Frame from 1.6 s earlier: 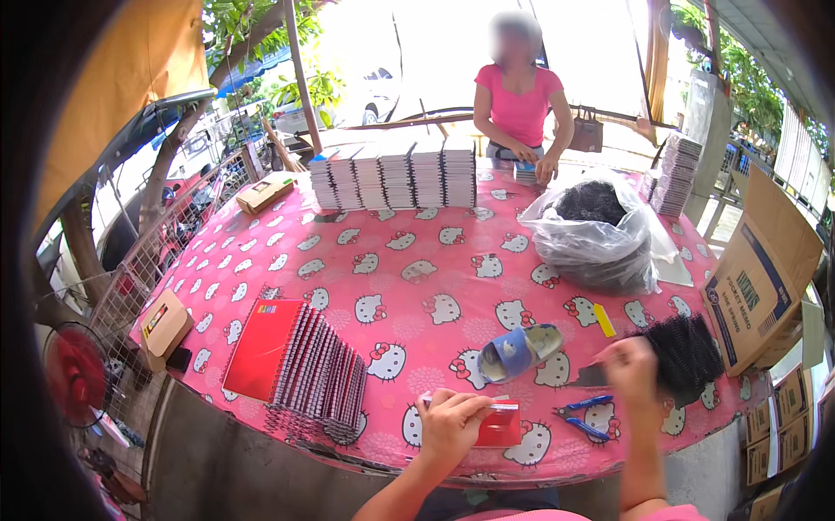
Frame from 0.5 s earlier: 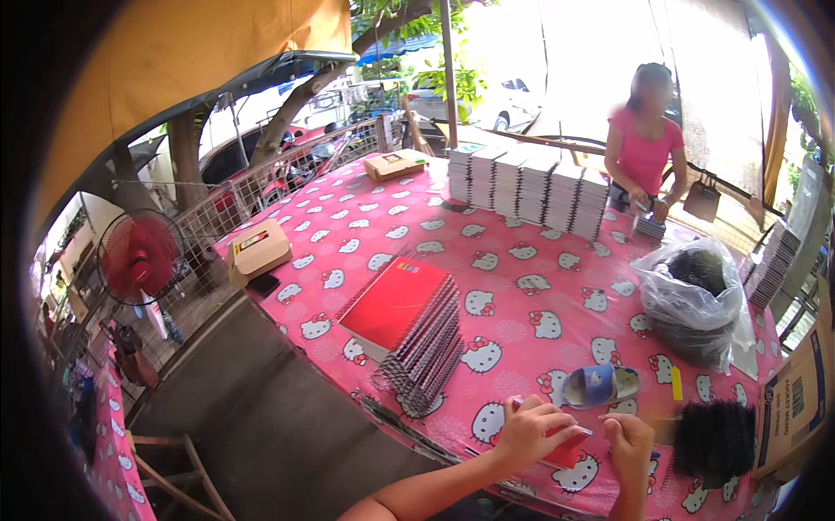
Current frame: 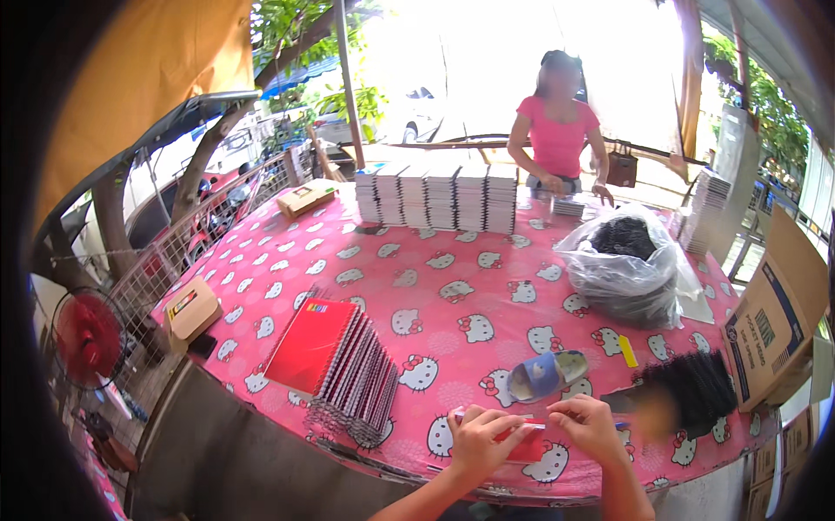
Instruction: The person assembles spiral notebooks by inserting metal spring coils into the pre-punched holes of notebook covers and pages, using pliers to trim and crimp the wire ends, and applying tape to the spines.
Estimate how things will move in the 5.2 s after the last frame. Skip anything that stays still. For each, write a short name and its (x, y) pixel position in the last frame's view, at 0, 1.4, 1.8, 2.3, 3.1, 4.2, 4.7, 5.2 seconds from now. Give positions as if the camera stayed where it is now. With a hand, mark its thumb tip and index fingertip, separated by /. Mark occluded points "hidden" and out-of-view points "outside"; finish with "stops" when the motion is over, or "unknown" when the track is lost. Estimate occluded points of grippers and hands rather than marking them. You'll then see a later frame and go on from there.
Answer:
blue slipper: (547, 375) (547, 375) (540, 377) (599, 397) (552, 388) (575, 385) stops
blue-handled pliers: (621, 426) (621, 426) (621, 426) (621, 426) (621, 426) (538, 458) (519, 461) (594, 437)
red notebook: (509, 430) (501, 432) (494, 436) (507, 427) (503, 431) (497, 423) (497, 424) (304, 327)
black spiral coil: (571, 418) (549, 426) (544, 435) (556, 430) (525, 424) (515, 423) (513, 424) (335, 336)
left hand: (528, 429)/(520, 421) (513, 431)/(510, 420) (507, 438)/(504, 423) (517, 433)/(504, 421) (476, 427)/(466, 412) (498, 452)/(498, 442) (490, 451)/(496, 443) (240, 340)/(241, 350)
right hand: (551, 419)/(549, 410) (527, 431)/(536, 424) (548, 404)/(555, 379) (570, 400)/(574, 379) (539, 407)/(529, 375) (536, 473)/(543, 443) (526, 472)/(521, 466) (592, 445)/(606, 421)

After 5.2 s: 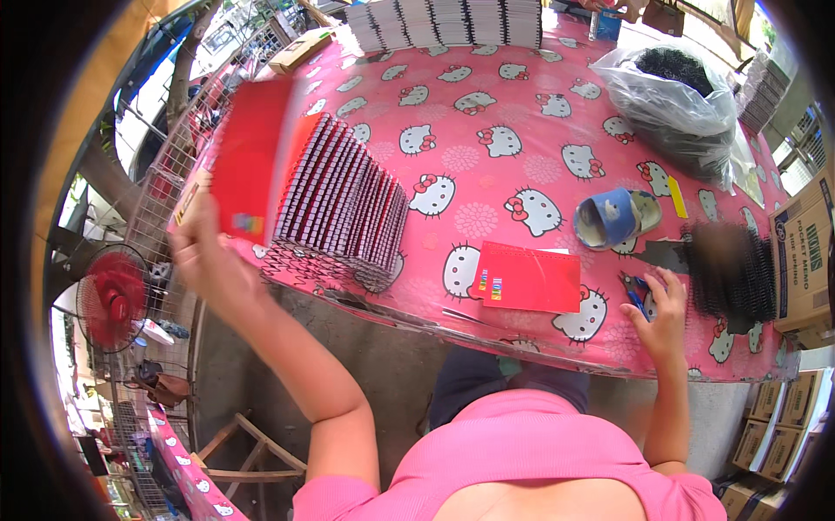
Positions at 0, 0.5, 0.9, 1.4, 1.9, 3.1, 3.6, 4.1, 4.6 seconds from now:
blue slipper: (616, 218) (616, 218) (616, 218) (616, 218) (616, 218) (676, 254) (576, 233) (611, 205) (607, 210)
red notebook: (528, 277) (543, 279) (518, 267) (524, 271) (521, 268) (530, 276) (511, 265) (526, 269) (518, 266)
black spiral coil: (290, 156) (290, 174) stops
black spiral coil: hidden hidden hidden (666, 253) (601, 284) (581, 289) (544, 271) (547, 257) (521, 251)
left hand: (198, 206)/(205, 217) (138, 282)/(119, 274) (546, 278)/(564, 260) (559, 281)/(559, 268) (557, 280)/(555, 266) (559, 289)/(546, 260) (507, 257)/(493, 228) (493, 259)/(490, 239) (495, 260)/(494, 238)
right hand: (632, 303)/(650, 276) (578, 273)/(594, 266) (597, 272)/(613, 253) (678, 254)/(670, 228) (590, 290)/(591, 272) (624, 251)/(606, 235) (581, 243)/(577, 225) (645, 216)/(645, 190) (530, 285)/(532, 246)

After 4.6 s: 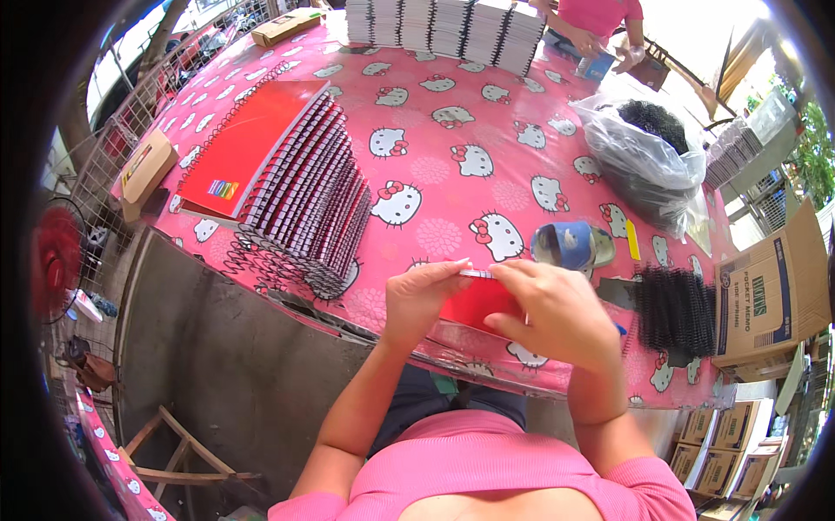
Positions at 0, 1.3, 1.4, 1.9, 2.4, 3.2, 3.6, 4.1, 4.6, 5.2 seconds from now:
blue-handled pliers: (620, 330) (522, 333) (525, 334) (507, 354) (534, 352) (567, 349) stops
red notebook: (480, 289) (484, 276) (486, 276) (495, 267) (412, 288) (246, 141) stops
red notebook: (472, 317) (472, 317) (472, 317) (472, 317) (472, 317) (472, 317) (483, 287) (479, 295) (491, 295) (494, 290)
black spiral coil: (483, 274) (498, 264) (499, 270) (512, 271) (450, 236) (278, 149) stops
black spiral coil: hidden hidden hidden hidden hidden hidden hidden hidden (642, 288) (570, 310)
left hand: (459, 280)/(462, 258) (479, 299)/(478, 290) (482, 304)/(482, 296) (477, 311)/(488, 304) (398, 303)/(372, 257) outside/(146, 493) (437, 280)/(410, 235) (474, 299)/(462, 255) (513, 302)/(513, 292) (521, 303)/(517, 290)
right hand: (496, 310)/(502, 272) (503, 357)/(514, 313) (507, 357)/(519, 316) (513, 366)/(500, 351) (460, 327)/(424, 271) (525, 298)/(535, 276) (521, 293)/(526, 261) (505, 306)/(512, 294) (642, 287)/(650, 281) (560, 309)/(563, 292)

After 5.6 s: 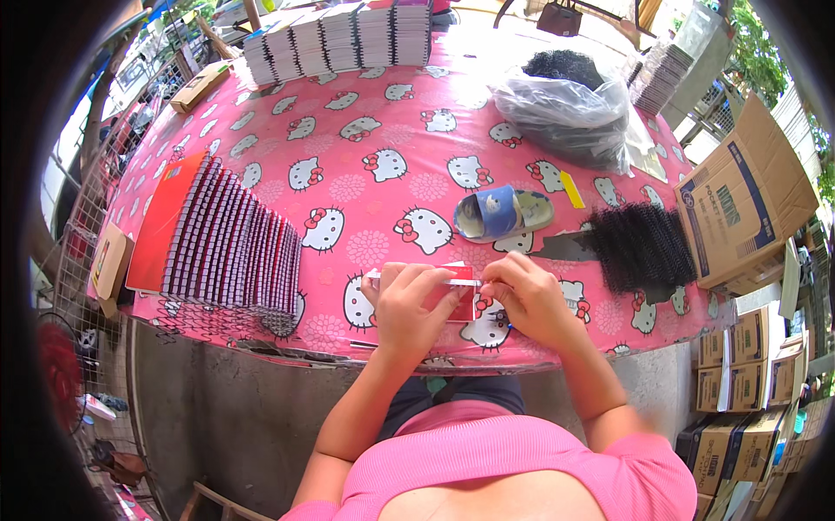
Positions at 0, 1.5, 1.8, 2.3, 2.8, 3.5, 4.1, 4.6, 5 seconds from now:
blue slipper: (504, 214) (478, 228) (502, 191) (494, 197) stops
blue-handled pliers: (506, 317) (506, 317) (506, 317) (468, 317) (431, 331) (548, 295) stops
red notebook: (428, 283) (414, 289) (422, 286) (392, 265) (394, 279) (172, 217) (158, 220) stops
red notebook: (459, 307) (459, 307) (459, 307) (459, 307) (459, 307) (425, 289) (430, 281) (423, 285) (417, 284)
black spiral coil: (502, 284) (449, 280) (436, 267) (408, 256) (396, 268) (148, 202) hidden hidden hidden
black spiral coil: hidden hidden hidden hidden hidden hidden (597, 230) (512, 280) (502, 276)
left hand: (458, 292)/(449, 277) (391, 288)/(384, 262) (402, 279)/(399, 266) (405, 287)/(395, 281) (382, 302)/(371, 302) (129, 252)/(118, 241) (433, 282)/(438, 273) (447, 292)/(438, 282) (449, 287)/(441, 279)
right hand: (485, 287)/(488, 266) (473, 259)/(457, 238) (524, 220)/(527, 182) (462, 325)/(466, 288) (448, 322)/(438, 313) (455, 286)/(462, 260) (578, 246)/(596, 236) (497, 287)/(490, 271) (492, 281)/(493, 267)

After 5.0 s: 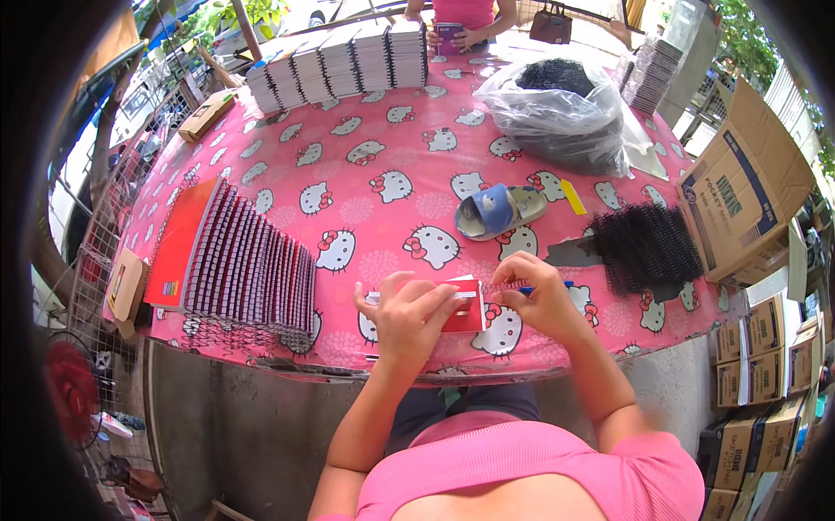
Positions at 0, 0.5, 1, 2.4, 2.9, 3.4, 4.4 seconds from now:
blue slipper: (500, 211) (500, 211) (500, 211) (477, 219) (485, 245) stops
red notebook: (428, 298) (429, 299) (430, 302) (441, 295) (433, 297) (407, 281) (418, 292)
black spiral coil: (509, 287) (500, 289) (489, 299) (453, 280) (445, 274) (424, 272) (425, 280)
left hand: (458, 300)/(451, 292) (456, 302)/(452, 292) (450, 305)/(444, 289) (404, 292)/(398, 272) (409, 287)/(403, 272) (415, 304)/(402, 293) (409, 305)/(406, 294)
right hand: (500, 292)/(499, 278) (491, 300)/(487, 288) (500, 252)/(502, 228) (506, 232)/(498, 206) (452, 289)/(454, 248) (533, 310)/(539, 278) (473, 297)/(474, 244)

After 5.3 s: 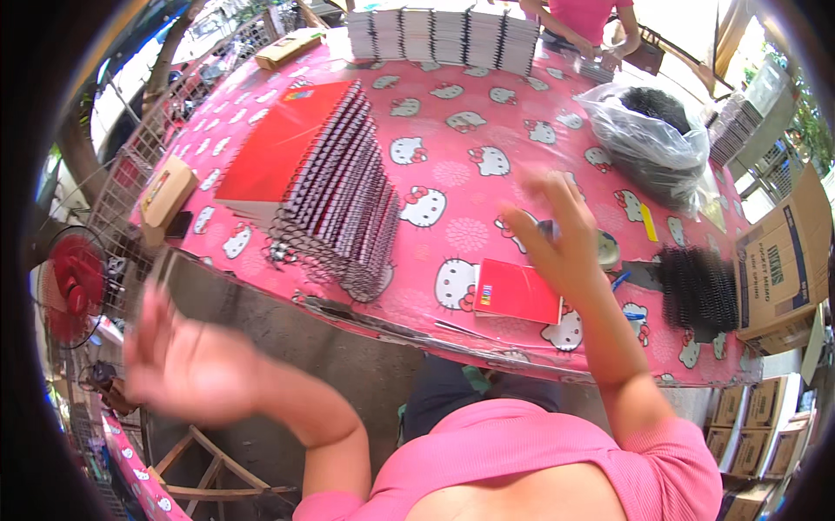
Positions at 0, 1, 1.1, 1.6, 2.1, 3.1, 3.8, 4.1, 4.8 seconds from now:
red notebook: (518, 292) (512, 291) (516, 290) (520, 283) (523, 284) (515, 286) (533, 295) (537, 294) (527, 288)
black spiral coil: hidden hidden hidden (669, 269) (744, 357) (573, 280) (546, 279) (542, 273) (527, 275)
left hand: (136, 373)/(131, 323) (533, 293)/(532, 262) (537, 294)/(536, 287) (542, 288)/(543, 283) (545, 287)/(544, 282) (525, 283)/(524, 274) (549, 286)/(545, 276) (557, 284)/(549, 277) (540, 281)/(537, 266)
right hand: (501, 214)/(521, 175) (529, 301)/(542, 291) (543, 307)/(552, 294) (674, 265)/(676, 260) (629, 390)/(624, 381) (577, 285)/(573, 265) (543, 293)/(540, 285) (538, 290)/(544, 278) (529, 289)/(536, 275)

